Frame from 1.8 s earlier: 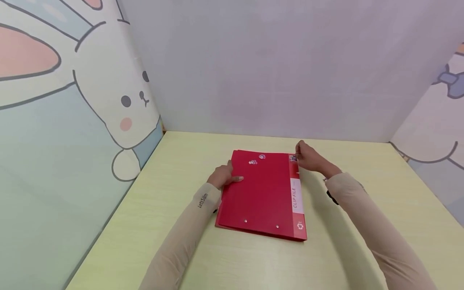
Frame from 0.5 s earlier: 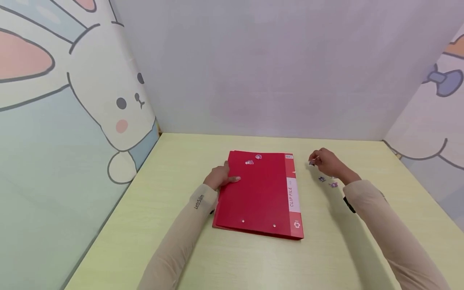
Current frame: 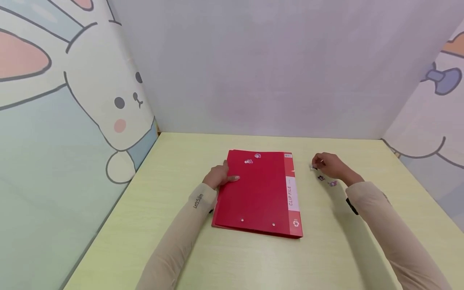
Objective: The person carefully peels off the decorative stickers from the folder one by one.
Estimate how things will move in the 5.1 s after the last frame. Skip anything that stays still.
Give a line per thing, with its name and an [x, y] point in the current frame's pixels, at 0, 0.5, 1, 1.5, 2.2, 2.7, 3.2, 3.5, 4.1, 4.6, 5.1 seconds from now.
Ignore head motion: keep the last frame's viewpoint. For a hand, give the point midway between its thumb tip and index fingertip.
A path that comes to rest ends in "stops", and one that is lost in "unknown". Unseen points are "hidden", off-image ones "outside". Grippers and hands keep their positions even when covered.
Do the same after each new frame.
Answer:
right hand: [318, 167] [318, 169] [318, 170] [318, 171] [319, 171] [319, 170] [319, 171] [320, 172] [317, 165] [305, 157] [285, 153]

